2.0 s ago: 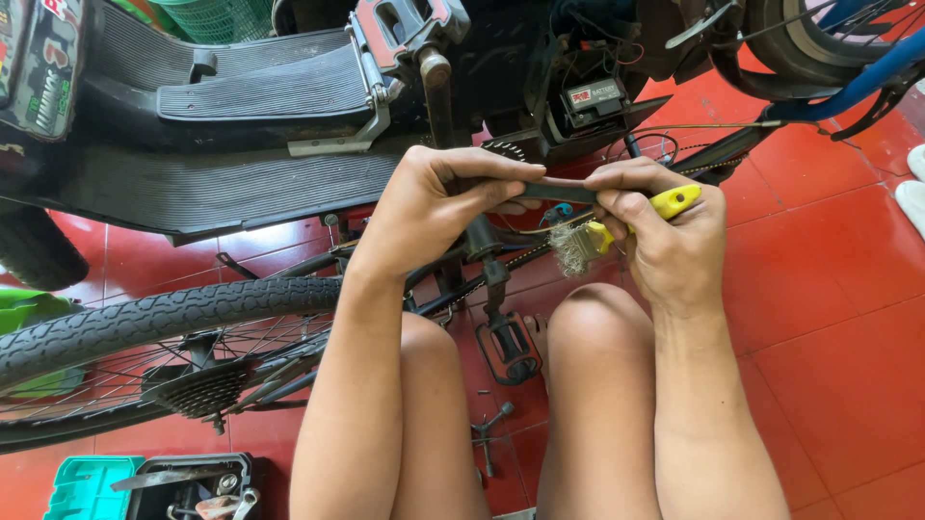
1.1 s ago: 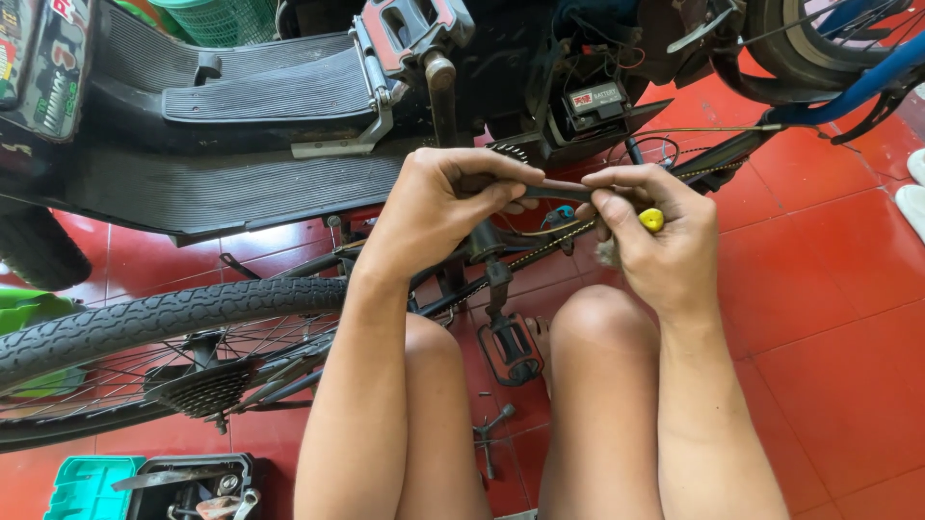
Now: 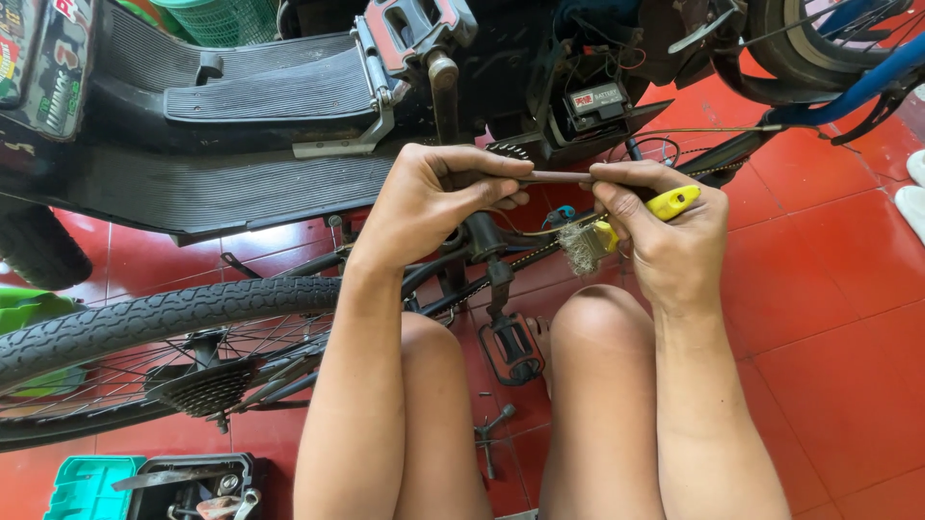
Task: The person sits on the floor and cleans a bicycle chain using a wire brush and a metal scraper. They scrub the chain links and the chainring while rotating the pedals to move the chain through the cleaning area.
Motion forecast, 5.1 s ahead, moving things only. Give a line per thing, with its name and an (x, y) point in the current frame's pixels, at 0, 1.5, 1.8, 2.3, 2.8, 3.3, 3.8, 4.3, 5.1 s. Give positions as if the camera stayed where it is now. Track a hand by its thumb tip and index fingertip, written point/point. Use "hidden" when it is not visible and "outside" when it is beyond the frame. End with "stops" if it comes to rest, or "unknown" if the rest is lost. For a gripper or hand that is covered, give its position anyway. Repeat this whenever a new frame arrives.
yellow-handled wire brush: (622, 227) (507, 201) (515, 197) (512, 194) (512, 188) (504, 174) (523, 198) (515, 186) (506, 182)
thin dark scraper strip: (558, 176) (468, 145) (470, 141) (465, 137) (462, 137) (460, 141) (464, 145) (468, 144) (471, 138)
bicycle crankset with chainring and pedals: (490, 159) (464, 171) (465, 166) stops
left hand: (509, 189)/(524, 164) (468, 173)/(467, 167) (463, 174)/(467, 164) (466, 171)/(468, 164) (462, 171)/(466, 162) (464, 167)/(468, 161) (459, 173)/(463, 171) (462, 171)/(466, 169) (461, 167)/(465, 163)
right hand: (600, 192)/(600, 171) (492, 184)/(472, 149) (496, 186)/(473, 148) (491, 181)/(471, 144) (488, 176)/(471, 141) (486, 164)/(465, 133) (499, 184)/(476, 152) (497, 167)/(477, 135) (491, 170)/(473, 131)

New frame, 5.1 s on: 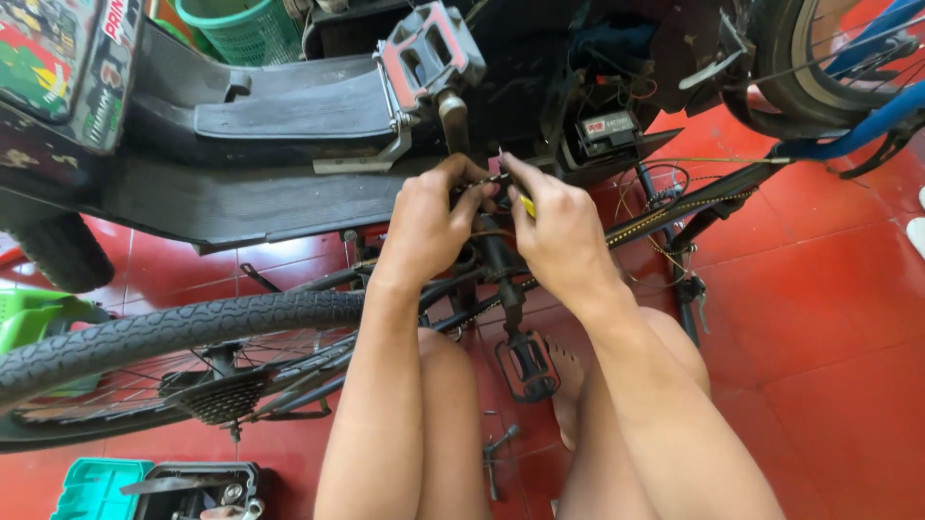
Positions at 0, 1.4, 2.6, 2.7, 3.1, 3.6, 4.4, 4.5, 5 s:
yellow-handled wire brush: (529, 207) (548, 205) (537, 200) (539, 215) (542, 218) (531, 201) (536, 214) (540, 215) (531, 208)
right hand: (516, 195)/(499, 157) (531, 184)/(518, 160) (525, 194)/(508, 153) (531, 209)/(515, 158) (533, 214)/(518, 158) (519, 198)/(504, 150) (527, 210)/(512, 157) (530, 211)/(513, 159) (520, 204)/(507, 154)

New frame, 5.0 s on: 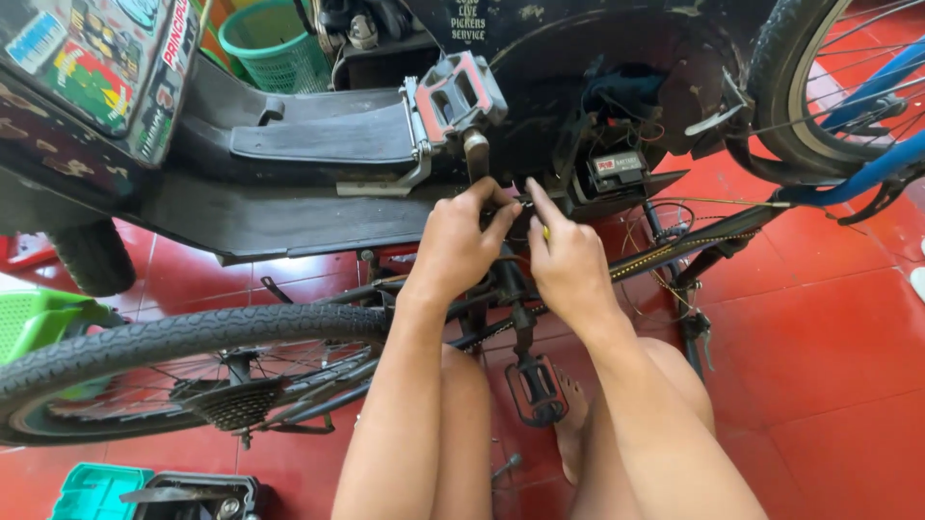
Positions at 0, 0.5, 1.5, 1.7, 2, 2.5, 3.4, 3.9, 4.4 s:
yellow-handled wire brush: (546, 234) (563, 250) (556, 252) (546, 234) (544, 227) (551, 244) (575, 256) (588, 254) (528, 232)
left hand: (513, 210)/(510, 212) (512, 212)/(507, 215) (522, 213)/(508, 218) (520, 214)/(505, 217) (520, 215)/(503, 219) (516, 214)/(501, 218) (520, 212)/(509, 213) (509, 214)/(518, 210) (489, 208)/(511, 205)
right hand: (536, 230)/(525, 184) (548, 245)/(533, 196) (547, 241)/(536, 199) (534, 224)/(523, 187) (533, 218)/(522, 184) (541, 233)/(529, 195) (558, 246)/(539, 217) (571, 238)/(551, 205) (519, 218)/(507, 179)

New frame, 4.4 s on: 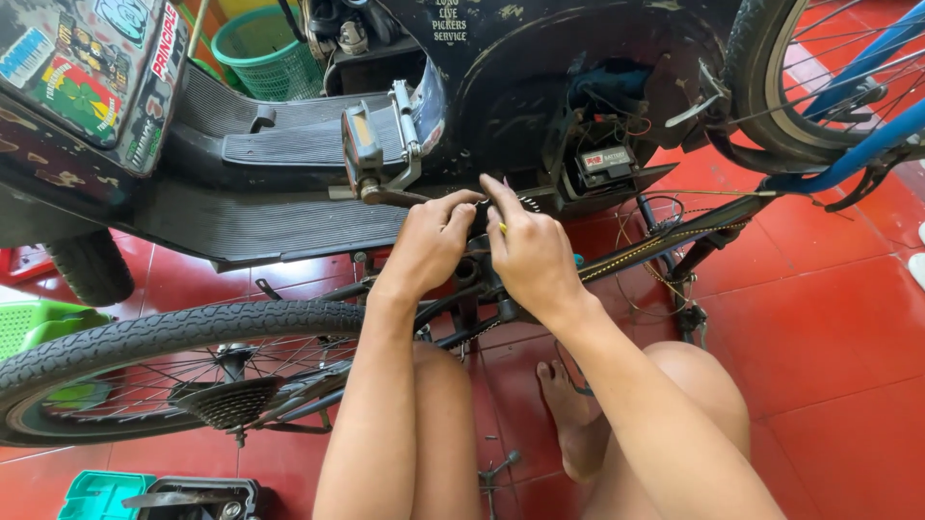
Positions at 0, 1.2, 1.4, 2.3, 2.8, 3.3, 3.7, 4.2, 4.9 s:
yellow-handled wire brush: (504, 230) (561, 277) (565, 273) (582, 273) (546, 267) (544, 268) (547, 271) (541, 284) (552, 274)
left hand: (467, 207)/(490, 205) (469, 198)/(483, 219) (466, 200)/(481, 223) (441, 211)/(470, 217) (443, 210)/(470, 209) (446, 204)/(469, 215) (444, 207)/(468, 224) (453, 210)/(470, 225) (447, 205)/(466, 219)
right hand: (496, 216)/(483, 179) (548, 258)/(525, 219) (550, 255)/(529, 217) (570, 242)/(548, 201) (471, 231)/(445, 183) (473, 235)/(452, 181) (476, 239)/(450, 187) (530, 259)/(512, 220) (482, 238)/(458, 188)

